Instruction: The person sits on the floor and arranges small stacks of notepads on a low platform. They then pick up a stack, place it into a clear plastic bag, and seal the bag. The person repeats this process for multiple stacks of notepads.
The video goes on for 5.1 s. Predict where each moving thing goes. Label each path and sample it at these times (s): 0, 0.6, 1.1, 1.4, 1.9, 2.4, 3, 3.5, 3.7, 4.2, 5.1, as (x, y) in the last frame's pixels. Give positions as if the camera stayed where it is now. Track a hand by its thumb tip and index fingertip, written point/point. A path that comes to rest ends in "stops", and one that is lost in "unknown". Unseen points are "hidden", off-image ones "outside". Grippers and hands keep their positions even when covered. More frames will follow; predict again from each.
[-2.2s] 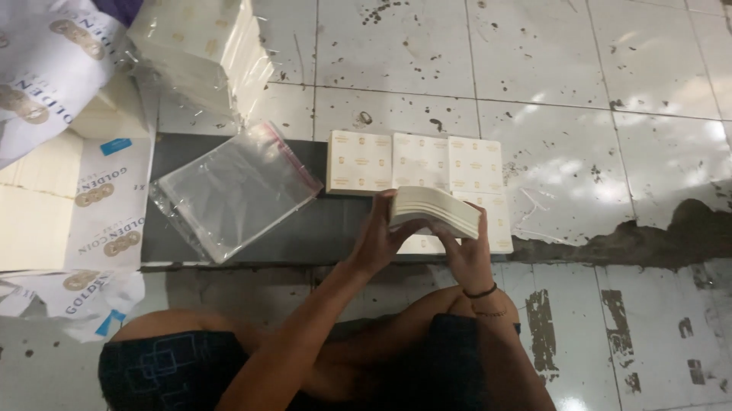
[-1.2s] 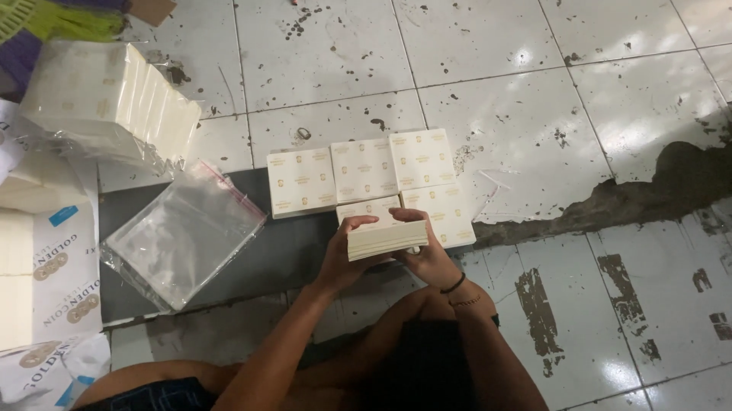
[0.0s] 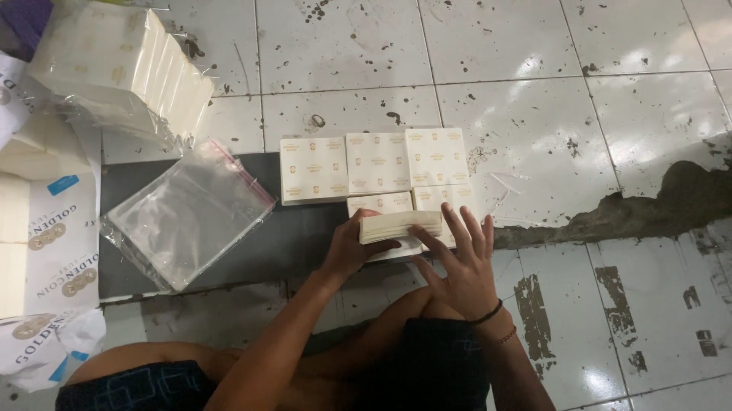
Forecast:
stack of cream notepads with gold print: (399, 226) (391, 227) (385, 228) (392, 227) (386, 304) (372, 338) (374, 270) (352, 246) (347, 245) (400, 236) (451, 267)
clear plastic bag: hidden hidden hidden hidden hidden (198, 216) (191, 220) (184, 221) (184, 226) (296, 220) (382, 201)
left hand: (399, 246)/(383, 220) (400, 244)/(384, 218) (400, 243)/(386, 218) (400, 243)/(385, 221) (373, 339)/(374, 281) (259, 156)/(225, 149) (228, 191)/(227, 197) (208, 191)/(186, 182) (189, 176)/(196, 177) (298, 191)/(284, 196) (354, 210)/(344, 214)
right hand: (412, 257)/(414, 227) (397, 244)/(392, 235) (394, 240)/(396, 235) (406, 241)/(404, 210) (384, 326)/(381, 283) (379, 337)/(389, 316) (385, 277)/(380, 254) (371, 271)/(359, 258) (357, 257)/(356, 239) (409, 252)/(414, 221) (461, 280)/(456, 258)

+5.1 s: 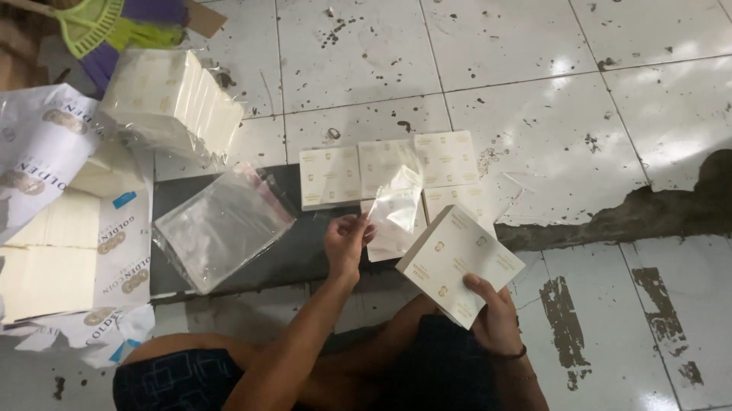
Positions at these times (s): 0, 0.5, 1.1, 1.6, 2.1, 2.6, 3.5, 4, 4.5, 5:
stack of cream notepads with gold print: (460, 266) (458, 276) (433, 269) (439, 264) (434, 256) (430, 257) (428, 262) (412, 254) (413, 244) (399, 251)
clear plastic bag: (392, 205) (391, 203) (362, 215) (373, 230) (379, 228) (374, 235) (376, 219) (362, 217) (343, 237) (344, 226)
left hand: (365, 215)/(357, 219) (371, 221)/(372, 220) (400, 224)/(392, 230) (400, 239)/(400, 238) (387, 241)/(387, 241) (393, 237)/(391, 237) (393, 220)/(390, 218) (388, 220)/(385, 218) (384, 233)/(381, 232) (380, 215)/(377, 215)
right hand: (469, 278)/(466, 258) (466, 286)/(470, 261) (442, 276)/(437, 258) (444, 265)/(435, 266) (435, 264)/(434, 258) (426, 269)/(437, 250) (434, 268)/(431, 262) (427, 252)/(422, 251) (424, 250)/(424, 244) (408, 258)/(415, 245)

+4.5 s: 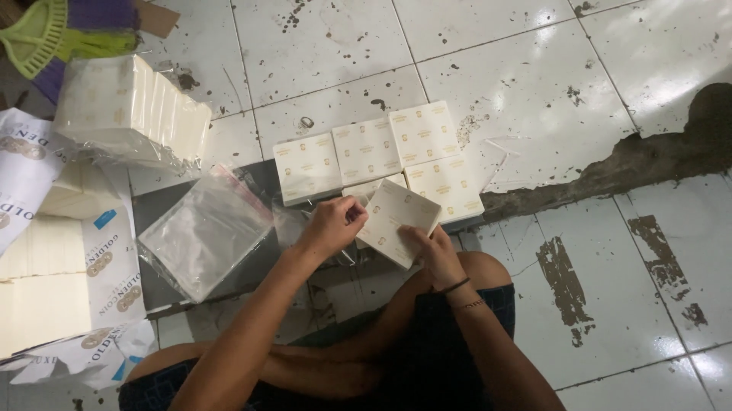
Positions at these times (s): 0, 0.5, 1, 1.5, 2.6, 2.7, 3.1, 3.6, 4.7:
stack of cream notepads with gold print: (398, 223) (383, 232) (380, 232) (402, 227) (378, 225) (377, 221) (378, 229) (380, 231) (357, 225)
clear plastic bag: (324, 226) (323, 215) (326, 216) (366, 215) (364, 212) (372, 213) (380, 227) (382, 230) (365, 212)
left hand: (365, 216)/(362, 216) (357, 199)/(355, 199) (358, 199)/(357, 196) (387, 246)/(385, 237) (347, 233)/(344, 210) (374, 246)/(372, 234) (365, 255)/(365, 242) (331, 239)/(326, 219) (335, 229)/(340, 226)
right hand: (409, 227)/(409, 221) (392, 238)/(399, 224) (384, 242)/(401, 230) (408, 234)/(408, 227) (399, 254)/(400, 242) (400, 254)/(398, 233) (401, 257)/(400, 235) (404, 252)/(404, 239) (391, 229)/(396, 215)

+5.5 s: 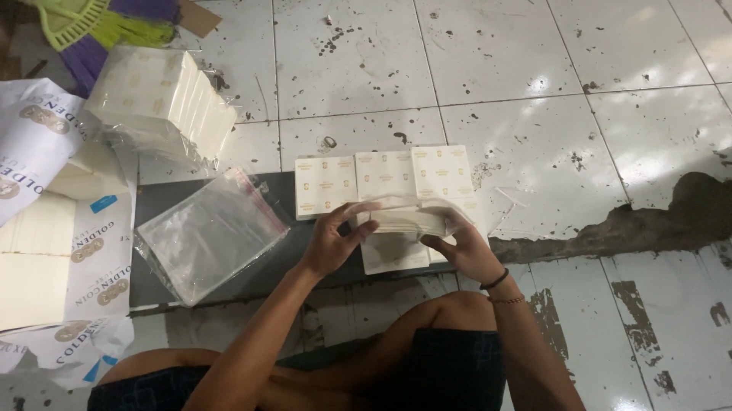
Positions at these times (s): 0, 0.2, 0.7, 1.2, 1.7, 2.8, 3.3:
stack of cream notepads with gold print: (403, 226) (397, 225) (394, 227) (392, 237) (389, 238) (403, 243) (399, 234)
clear plastic bag: (403, 221) (399, 223) (397, 221) (400, 228) (398, 228) (408, 238) (400, 226)
left hand: (380, 225)/(379, 202) (372, 212)/(372, 205) (361, 201)/(365, 196) (362, 208)/(367, 198) (362, 212)/(369, 209) (362, 213)/(369, 209) (384, 243)/(365, 179)
right hand: (422, 240)/(423, 209) (431, 230)/(434, 203) (434, 195)/(441, 182) (361, 204)/(366, 205) (358, 204)/(372, 203) (502, 245)/(515, 216) (447, 211)/(437, 208)

